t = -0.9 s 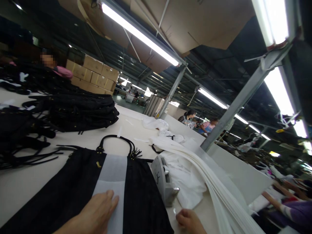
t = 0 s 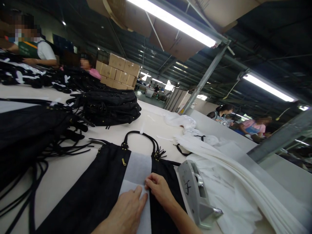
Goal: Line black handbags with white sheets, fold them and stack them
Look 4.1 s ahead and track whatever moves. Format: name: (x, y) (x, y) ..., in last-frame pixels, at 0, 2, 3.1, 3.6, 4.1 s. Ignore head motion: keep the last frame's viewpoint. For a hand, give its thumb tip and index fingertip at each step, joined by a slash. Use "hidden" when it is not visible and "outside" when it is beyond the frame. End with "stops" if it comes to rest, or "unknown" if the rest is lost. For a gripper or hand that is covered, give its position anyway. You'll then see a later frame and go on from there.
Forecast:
white wrapping sheet: (136, 185) (136, 189) (136, 179) stops
piece of clear tape: hidden (213, 193) (125, 181) hidden hidden
left hand: (134, 214)/(146, 194) (126, 209)/(139, 200) (136, 206)/(134, 201) (137, 206)/(136, 202) (136, 207)/(137, 200)
right hand: (146, 180)/(147, 184) (219, 199)/(225, 205) (125, 177)/(127, 180) (128, 175)/(130, 174) (130, 177)/(135, 169)

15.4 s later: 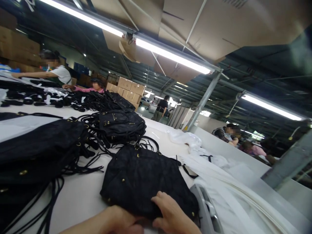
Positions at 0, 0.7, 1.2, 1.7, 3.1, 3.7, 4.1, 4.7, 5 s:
black handbag: (146, 182) (143, 188) (136, 184) (145, 172) (141, 172) (141, 172) (138, 171) (133, 172) (138, 171)
left hand: outside/(154, 220) outside/(149, 231) unknown
right hand: (158, 221)/(152, 203) (149, 230)/(145, 211) unknown

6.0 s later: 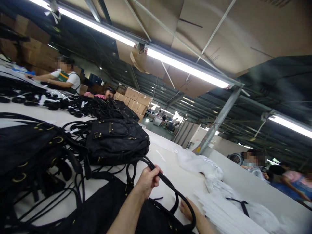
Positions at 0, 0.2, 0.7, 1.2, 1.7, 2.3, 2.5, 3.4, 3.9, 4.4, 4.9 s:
black handbag: (124, 213) (124, 213) (119, 209) (117, 203) (121, 202) (124, 204) (125, 205) (129, 202) (129, 203) stops
small white handle tie: hidden hidden (160, 213) (159, 191) (158, 192) (157, 194) (159, 197) (167, 170) (166, 176) stops
left hand: (162, 166)/(158, 169) (161, 166)/(157, 169) (161, 164)/(156, 166) (162, 165)/(159, 169) (159, 167)/(156, 177) (162, 169)/(164, 174) (163, 169)/(164, 175) (162, 166)/(164, 171) stops

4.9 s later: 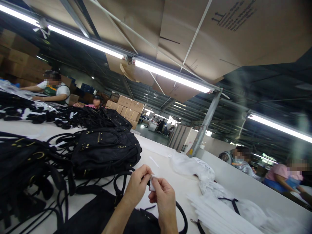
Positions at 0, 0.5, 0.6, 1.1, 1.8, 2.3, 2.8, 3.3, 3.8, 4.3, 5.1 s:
black handbag: (112, 218) (112, 220) (112, 220) (113, 221) (113, 221) (115, 221) (114, 221) (111, 226) outside stops
white wrapping sheet: hidden hidden hidden hidden (156, 200) (156, 200) (156, 200) (156, 200) (140, 197) (146, 202) (137, 210)
small white handle tie: (152, 183) (152, 182) (153, 181) (152, 179) (162, 181) (161, 180) (160, 182) (165, 181) (156, 168) (156, 168) hidden
left hand: (149, 174)/(150, 178) (150, 174)/(150, 178) (149, 174)/(150, 178) (148, 175)/(151, 178) (149, 176)/(154, 182) (156, 179)/(164, 182) (154, 180)/(159, 188) (158, 179)/(164, 179) (134, 196)/(138, 201) (144, 217)/(149, 219) (135, 180)/(137, 182)
right hand: (153, 175)/(151, 183) (154, 175)/(152, 183) (155, 175)/(153, 182) (159, 174)/(158, 174) (167, 176)/(165, 179) (165, 176)/(164, 183) (166, 177)/(163, 183) (175, 181)/(172, 184) (147, 194)/(142, 196) (154, 205)/(155, 202) outside

